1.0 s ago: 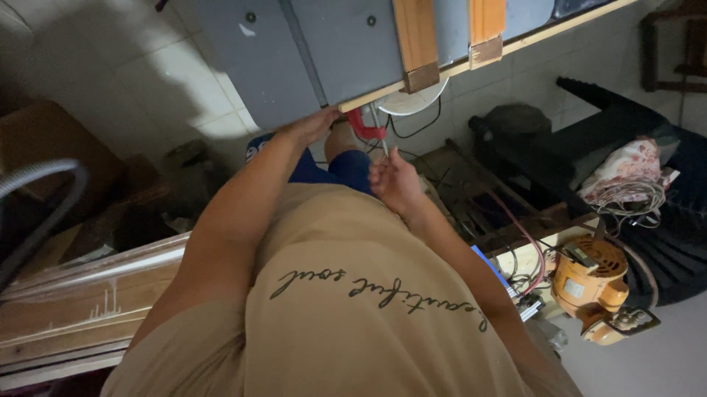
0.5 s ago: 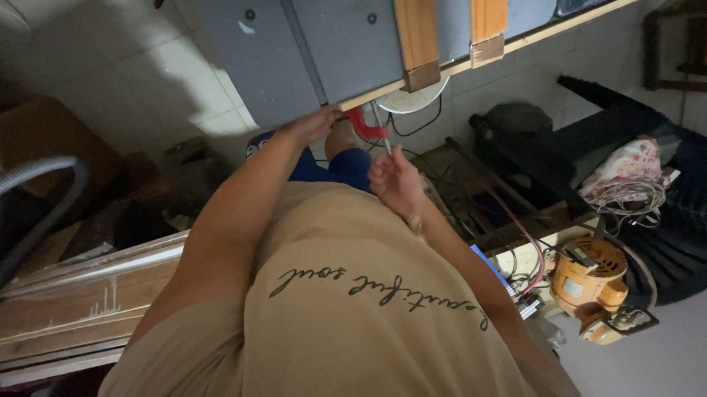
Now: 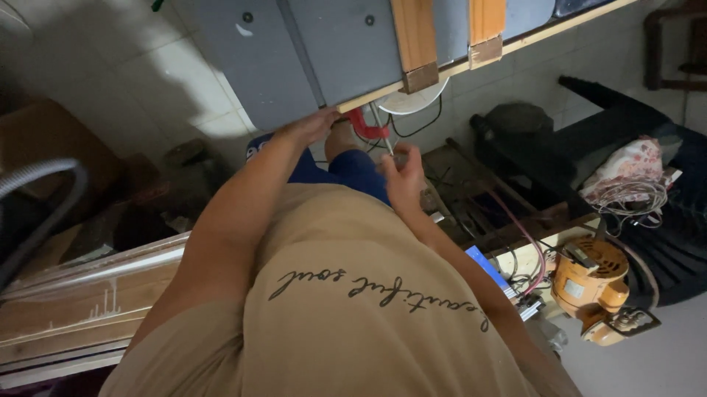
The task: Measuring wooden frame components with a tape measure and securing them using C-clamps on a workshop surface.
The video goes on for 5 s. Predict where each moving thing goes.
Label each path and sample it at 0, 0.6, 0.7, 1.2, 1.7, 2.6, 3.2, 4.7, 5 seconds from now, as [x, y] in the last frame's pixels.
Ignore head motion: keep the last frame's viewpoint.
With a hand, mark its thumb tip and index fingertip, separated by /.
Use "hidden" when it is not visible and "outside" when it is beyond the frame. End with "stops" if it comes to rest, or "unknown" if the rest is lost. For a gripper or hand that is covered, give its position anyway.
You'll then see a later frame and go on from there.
right hand: [387, 153]/[396, 148] [386, 152]/[384, 155] [378, 158]/[385, 146] [391, 156]/[393, 149] [357, 162]/[348, 153] [413, 147]/[366, 148] [383, 146]/[353, 151] [393, 149]/[368, 154] [388, 131]/[389, 135]

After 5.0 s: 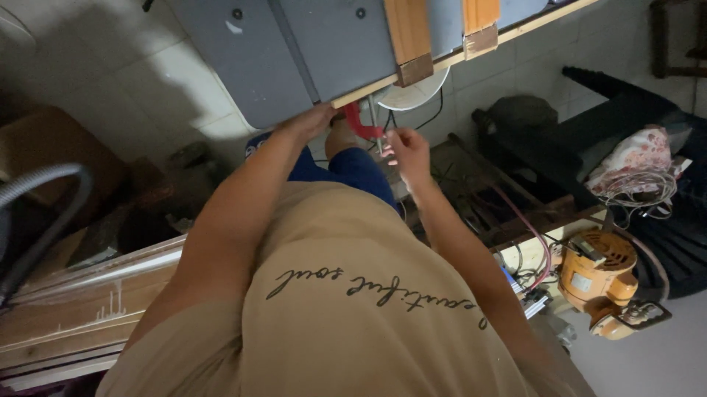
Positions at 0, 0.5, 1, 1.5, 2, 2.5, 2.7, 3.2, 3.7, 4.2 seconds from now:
left hand: [344, 99]/[348, 96] [344, 97]/[348, 100] [339, 98]/[345, 100] [341, 100]/[346, 107] [337, 97]/[340, 98] [338, 101]/[345, 100] [337, 100]/[346, 99] [352, 140]/[347, 133] [349, 126]/[338, 125] [346, 116]/[334, 119]
right hand: [386, 131]/[387, 135] [360, 166]/[350, 154] [380, 150]/[389, 160] [374, 152]/[392, 136] [368, 152]/[383, 139] [368, 153]/[380, 147] [383, 146]/[372, 162] [383, 143]/[383, 140] [374, 142]/[373, 138] [379, 136]/[365, 145]

